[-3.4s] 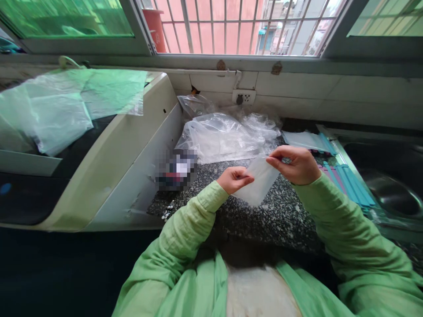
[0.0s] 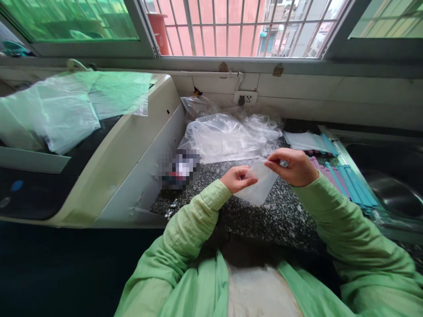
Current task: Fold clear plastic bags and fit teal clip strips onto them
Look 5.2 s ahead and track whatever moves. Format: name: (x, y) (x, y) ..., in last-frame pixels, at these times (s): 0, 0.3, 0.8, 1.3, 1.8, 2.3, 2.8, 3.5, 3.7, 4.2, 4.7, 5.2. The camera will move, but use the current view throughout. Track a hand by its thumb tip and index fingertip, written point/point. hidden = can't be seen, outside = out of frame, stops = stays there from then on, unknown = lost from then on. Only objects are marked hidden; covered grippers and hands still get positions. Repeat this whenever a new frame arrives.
small clear plastic bag: (257, 183) (256, 188) (255, 182) (253, 179) (250, 178) (248, 177) (246, 177) (249, 186) (248, 187) (249, 188) stops
teal hinged clip strip: hidden (317, 168) (312, 168) (309, 168) (300, 166) (285, 164) (265, 171) (264, 173) stops
right hand: (265, 163)/(269, 167) (260, 165)/(263, 169) (294, 155)/(297, 158) (302, 166)/(314, 171) (301, 170)/(303, 169) (287, 168)/(287, 168) (276, 175)/(271, 172) (273, 177)/(268, 174) (271, 178)/(268, 175) stops

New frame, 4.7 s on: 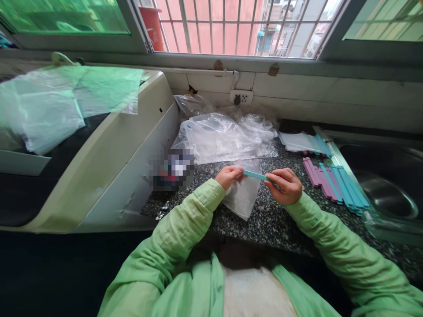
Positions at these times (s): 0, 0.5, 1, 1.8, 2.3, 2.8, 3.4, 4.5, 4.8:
teal hinged clip strip: (257, 176) (257, 176) (257, 176) (257, 176) (257, 176) (258, 177) (260, 178) (271, 177) (278, 178)
right hand: (265, 180)/(263, 177) (266, 181)/(264, 178) (266, 180)/(265, 178) (267, 180)/(266, 177) (268, 181)/(266, 177) (269, 182)/(268, 177) (271, 183)/(270, 178) (283, 180)/(285, 175) (287, 179)/(290, 175)

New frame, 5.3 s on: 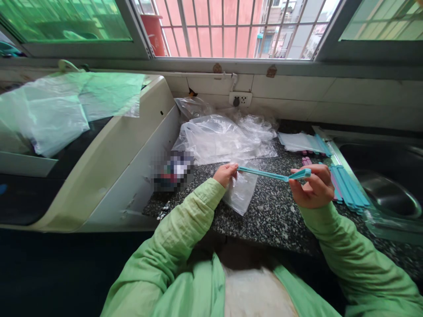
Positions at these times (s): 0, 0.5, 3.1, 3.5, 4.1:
teal hinged clip strip: (284, 178) (287, 176) (284, 166) stops
left hand: (241, 161)/(238, 173) (239, 161)/(237, 171) (232, 156)/(232, 166) stops
right hand: (289, 178)/(294, 174) (294, 176)/(296, 171) (310, 166)/(306, 163) unknown

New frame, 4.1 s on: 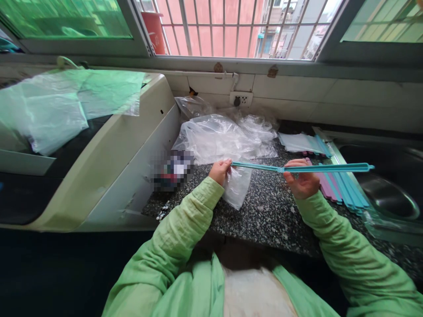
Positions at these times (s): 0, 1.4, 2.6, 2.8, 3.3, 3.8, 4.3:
teal hinged clip strip: (284, 169) (289, 166) (273, 176) (271, 176) stops
left hand: (232, 158)/(233, 168) (240, 164)/(237, 166) stops
right hand: (284, 172)/(285, 168) (281, 166)/(285, 164) (268, 177)/(270, 174) (267, 178)/(269, 175) (266, 179)/(267, 176) (266, 180)/(268, 175) (269, 180)/(272, 176)

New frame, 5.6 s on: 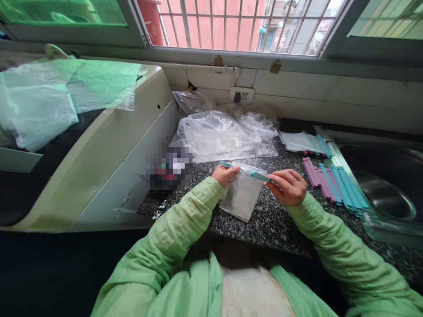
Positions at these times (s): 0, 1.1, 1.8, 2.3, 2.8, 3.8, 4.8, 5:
small clear plastic bag: (243, 193) (242, 193) (241, 193) (242, 193) (244, 192) (240, 201) (238, 210) (239, 210)
teal hinged clip strip: (254, 174) (245, 172) (246, 172) (244, 170) (246, 170) (254, 184) (252, 190) (253, 190)
left hand: (244, 166)/(237, 170) (242, 167)/(235, 172) (235, 154)/(231, 169) (221, 149)/(232, 166) (226, 153)/(233, 168) (245, 167)/(237, 174) (254, 179)/(244, 181) (253, 178)/(244, 181)
right hand: (266, 181)/(266, 178) (263, 181)/(261, 176) (262, 181)/(261, 176) (262, 180)/(261, 175) (262, 180)/(262, 175) (261, 184)/(261, 178) (251, 192)/(256, 196) (251, 192)/(256, 196)

